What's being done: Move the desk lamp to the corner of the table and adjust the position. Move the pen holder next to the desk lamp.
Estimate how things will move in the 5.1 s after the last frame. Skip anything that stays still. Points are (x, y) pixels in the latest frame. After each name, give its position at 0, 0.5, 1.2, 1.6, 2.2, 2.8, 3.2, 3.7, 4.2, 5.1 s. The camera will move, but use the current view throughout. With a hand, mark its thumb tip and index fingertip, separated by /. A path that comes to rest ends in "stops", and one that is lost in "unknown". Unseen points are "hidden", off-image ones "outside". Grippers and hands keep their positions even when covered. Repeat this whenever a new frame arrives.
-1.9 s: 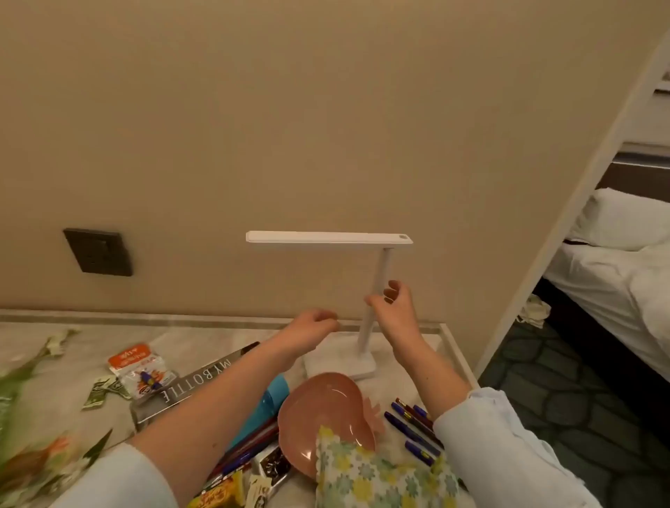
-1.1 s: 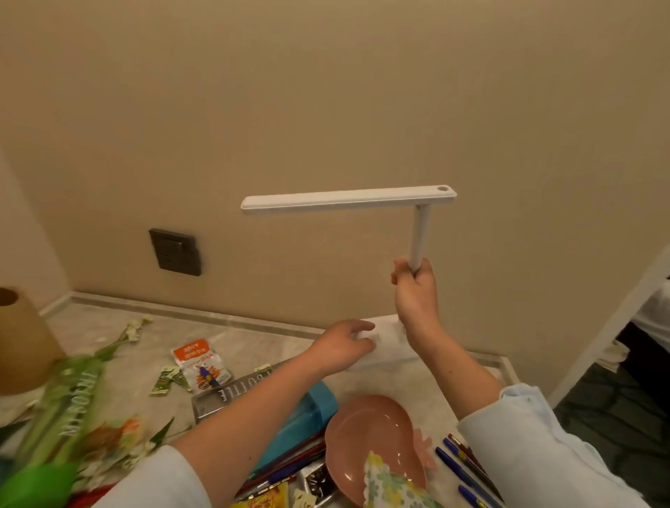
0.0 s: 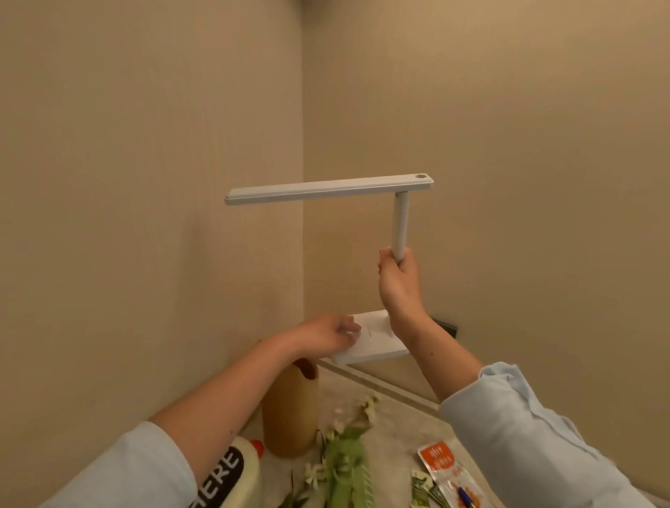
white desk lamp: (400, 243) (362, 265) (351, 296) (331, 301) (318, 306) (318, 315) stops
bamboo pen holder: (291, 411) (291, 411) (291, 411) (291, 411) (291, 411) (291, 411) (291, 411) (298, 416) (357, 347) (381, 342)
left hand: (357, 334)/(363, 327) (322, 332)/(323, 332) (323, 411)/(291, 396) (322, 366)/(307, 366) (305, 378)/(305, 382) (313, 353)/(312, 357) (270, 332)/(285, 342) (290, 366)/(286, 354) (347, 305)/(366, 297) (352, 393)/(354, 382)
right hand: (389, 251)/(384, 257) (346, 270)/(343, 273) (336, 299)/(331, 299) (320, 312)/(314, 310) (310, 325)/(304, 316) (313, 329)/(331, 311) (295, 362)/(292, 350) (317, 398)/(316, 368) (369, 325)/(369, 317) (404, 309)/(395, 298)

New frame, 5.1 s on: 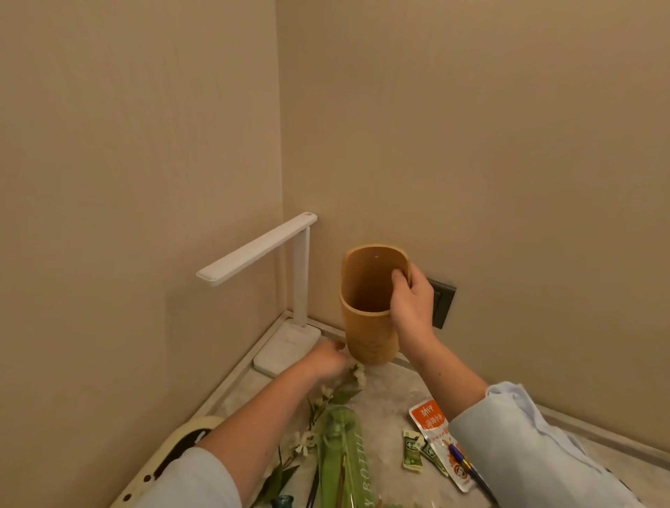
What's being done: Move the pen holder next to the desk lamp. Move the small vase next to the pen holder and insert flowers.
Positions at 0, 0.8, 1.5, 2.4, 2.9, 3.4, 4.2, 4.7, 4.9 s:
bamboo pen holder: (373, 304) (350, 307) (340, 316) stops
small teal glass vase: (283, 502) (283, 502) (283, 502) (283, 502) (283, 502) (283, 502) (283, 502) outside outside
left hand: (341, 357)/(342, 344) (358, 369)/(350, 382) (343, 357)/(334, 353) (334, 356)/(311, 353) (335, 361)/(306, 353) (349, 395)/(339, 368) outside outside outside
right hand: (399, 268)/(389, 256) (378, 277)/(369, 267) (355, 294)/(354, 299) (350, 301)/(357, 310) (346, 309)/(358, 314) (373, 405)/(377, 388) outside outside outside

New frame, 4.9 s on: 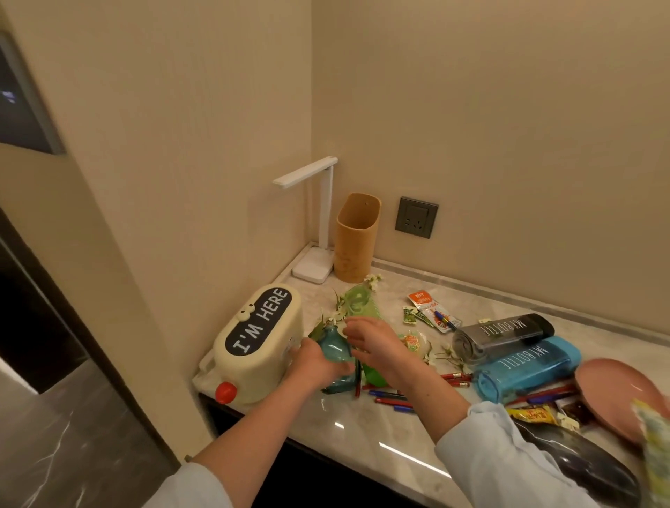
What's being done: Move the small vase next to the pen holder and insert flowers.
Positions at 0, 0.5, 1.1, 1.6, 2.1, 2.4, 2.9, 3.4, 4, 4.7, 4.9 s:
small teal glass vase: (337, 359) (365, 293) (407, 258) (403, 259) (391, 261) stops
white flower sprig: (340, 307) (340, 307) (340, 307) (340, 307) (376, 297) (375, 300) (377, 286) (382, 239) (380, 208) (417, 163) (414, 167)
left hand: (357, 365)/(315, 346) (381, 306)/(347, 271) (415, 268)/(400, 235) (396, 290)/(386, 281) (392, 284)/(391, 290) (390, 286)/(385, 287) (382, 288)/(383, 280) (394, 216)/(397, 212) (406, 157)/(409, 145) (404, 158)/(398, 172) (403, 165)/(399, 186)
right hand: (347, 326)/(341, 320) (361, 279)/(362, 265) (402, 250)/(409, 239) (398, 253)/(409, 242) (388, 256)/(397, 246) (385, 260)/(394, 248) (390, 257)/(405, 244) (384, 257)/(380, 245) (377, 211)/(374, 206) (420, 160)/(418, 156) (416, 164)/(414, 161)

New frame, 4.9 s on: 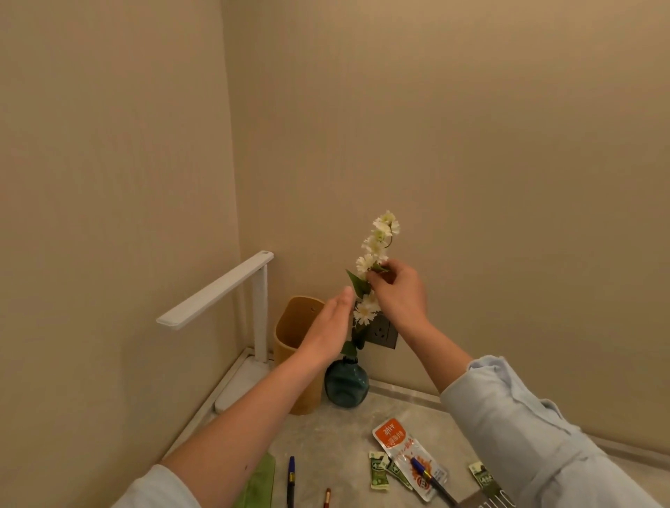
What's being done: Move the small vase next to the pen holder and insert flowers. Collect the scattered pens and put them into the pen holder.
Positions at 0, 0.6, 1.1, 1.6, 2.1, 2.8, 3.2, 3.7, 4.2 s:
white flower sprig: (370, 280) (359, 304) (356, 312) (361, 308) stops
left hand: (355, 281)/(353, 292) (348, 308)/(344, 316) (346, 317)/(339, 323) (345, 332)/(349, 334) (342, 404)/(360, 414) outside outside outside outside
right hand: (372, 269)/(369, 264) (356, 302)/(354, 297) (351, 318)/(353, 307) (391, 317)/(394, 300) (388, 426)/(387, 411) outside outside outside outside

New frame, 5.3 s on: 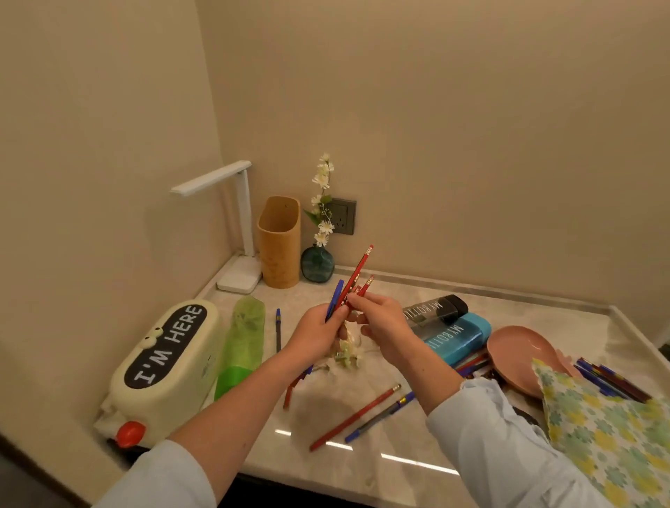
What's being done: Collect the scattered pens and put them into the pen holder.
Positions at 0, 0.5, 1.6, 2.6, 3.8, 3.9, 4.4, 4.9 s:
bunch of red pencils and blue pens: (340, 306) (297, 226) (287, 219) (280, 220) stops
blue ballpoint pen: (278, 331) (278, 331) (278, 331) (278, 331) (279, 178) (281, 186) (277, 220) hidden
red pencil: (292, 382) (292, 382) (292, 382) (292, 382) (283, 174) (284, 183) (286, 212) hidden
left hand: (346, 304)/(352, 321) (308, 215)/(316, 231) (288, 219)/(277, 200) (294, 330)/(272, 315) (281, 180)/(281, 176) (281, 188)/(282, 186) (289, 223)/(273, 195) (341, 282)/(340, 262)
right hand: (348, 299)/(340, 301) (306, 202)/(300, 203) (286, 205)/(292, 191) (292, 329)/(312, 331) (288, 154)/(286, 154) (289, 165)/(286, 164) (300, 222)/(298, 209) (363, 291)/(354, 281)

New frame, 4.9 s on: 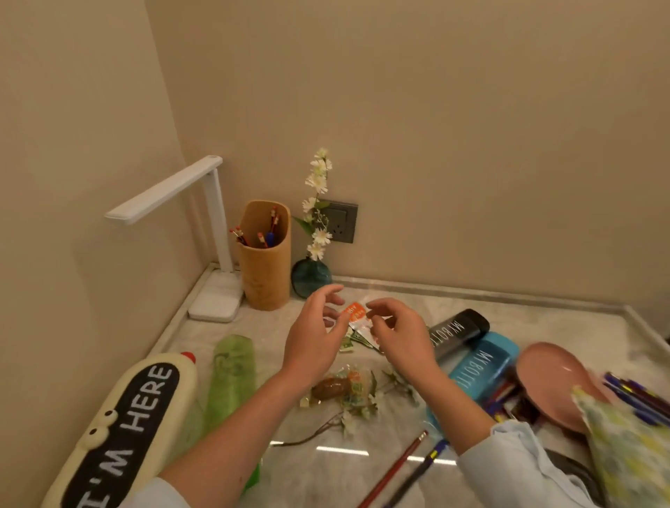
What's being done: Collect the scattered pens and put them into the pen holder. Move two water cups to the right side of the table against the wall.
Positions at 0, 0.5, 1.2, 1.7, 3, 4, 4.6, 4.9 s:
red pencil and blue pen pair: (406, 471) (406, 471) outside (377, 444) (261, 219) hidden hidden hidden
gray water bottle with black cap: (450, 334) (450, 334) (450, 334) (450, 334) (450, 334) (450, 334) (443, 342) (437, 341)
blue water bottle: (476, 374) (476, 374) (476, 374) (476, 374) (476, 374) (476, 374) (459, 390) (457, 388)
left hand: (349, 311)/(345, 285) (414, 433)/(411, 413) outside/(401, 503) (376, 410)/(378, 403) (279, 227)/(252, 187) (452, 339)/(436, 302) (460, 349)/(432, 335) (454, 348)/(424, 341)
right hand: (375, 317)/(363, 307) (428, 411)/(417, 402) (420, 487)/(423, 475) (378, 385)/(379, 376) (285, 229)/(283, 209) (469, 312)/(460, 295) (468, 344)/(491, 320) (464, 344)/(484, 336)

